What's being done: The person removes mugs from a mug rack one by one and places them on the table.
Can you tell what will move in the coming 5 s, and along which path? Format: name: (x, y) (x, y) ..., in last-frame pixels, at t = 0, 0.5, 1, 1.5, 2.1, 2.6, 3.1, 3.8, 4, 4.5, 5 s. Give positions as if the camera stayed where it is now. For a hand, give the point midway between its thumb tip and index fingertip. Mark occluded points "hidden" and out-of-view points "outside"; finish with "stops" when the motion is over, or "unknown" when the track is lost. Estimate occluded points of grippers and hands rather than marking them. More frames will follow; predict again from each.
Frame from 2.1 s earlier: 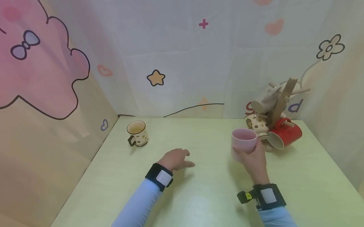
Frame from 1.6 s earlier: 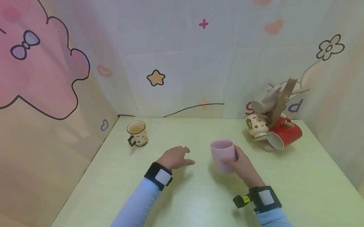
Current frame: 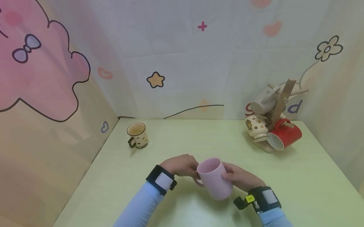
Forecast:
pink mug: (214, 178) (217, 176) (214, 170) (204, 155) (183, 137) (168, 134) (159, 135) (156, 136) stops
left hand: (202, 174) (203, 174) (200, 168) (193, 158) (177, 144) (167, 140) (158, 139) stops
right hand: (215, 165) (218, 164) (220, 157) (223, 152) (226, 153) (226, 157) (226, 159) stops

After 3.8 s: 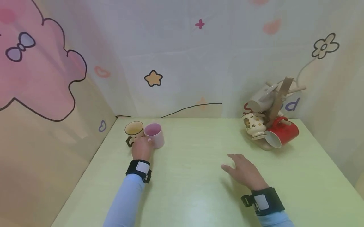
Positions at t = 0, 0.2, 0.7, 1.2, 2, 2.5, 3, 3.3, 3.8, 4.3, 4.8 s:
left hand: (155, 140) (155, 140) (155, 140) (156, 140) (161, 146) (175, 154) (185, 156) stops
right hand: (225, 158) (225, 158) (225, 159) (224, 159) (225, 158) (227, 156) (236, 150) (244, 138) (258, 123) (271, 105) (278, 103)

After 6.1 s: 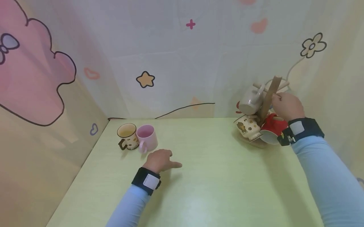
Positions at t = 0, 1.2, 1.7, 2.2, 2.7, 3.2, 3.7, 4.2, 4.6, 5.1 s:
large gray-beige mug: (251, 102) hidden (248, 106) (249, 106) (249, 106) (249, 106) (244, 107) stops

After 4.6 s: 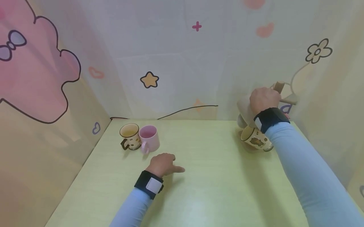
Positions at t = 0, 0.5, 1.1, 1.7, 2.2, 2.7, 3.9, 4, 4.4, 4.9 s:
large gray-beige mug: (246, 110) (248, 111) (250, 111) (254, 113) (257, 114) stops
right hand: (256, 103) (257, 107) (260, 108) (264, 110) (265, 107) (265, 106) (266, 106) (266, 106) (256, 114) (251, 120)

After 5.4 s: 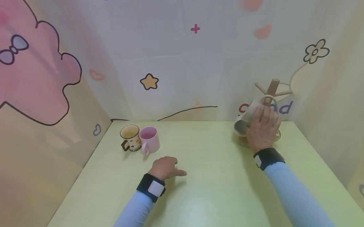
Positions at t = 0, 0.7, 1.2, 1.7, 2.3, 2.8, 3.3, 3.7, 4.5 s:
large gray-beige mug: (257, 113) (256, 113) (256, 112) (256, 112) (247, 119) (242, 131) (231, 145) (221, 156) (207, 175)
right hand: (251, 116) (255, 113) (254, 113) (255, 113) (244, 121) (240, 134) (232, 143) (223, 149) (210, 167)

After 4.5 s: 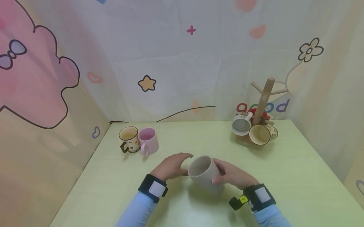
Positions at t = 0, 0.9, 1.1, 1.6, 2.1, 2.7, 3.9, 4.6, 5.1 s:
large gray-beige mug: (205, 174) (206, 180) (207, 180) (206, 178) (203, 169) (192, 154) (169, 139) stops
left hand: (195, 161) (198, 174) (198, 175) (197, 173) (192, 167) (184, 157) (167, 144) stops
right hand: (209, 166) (209, 167) (210, 167) (210, 165) (215, 158) (220, 156) (223, 160) stops

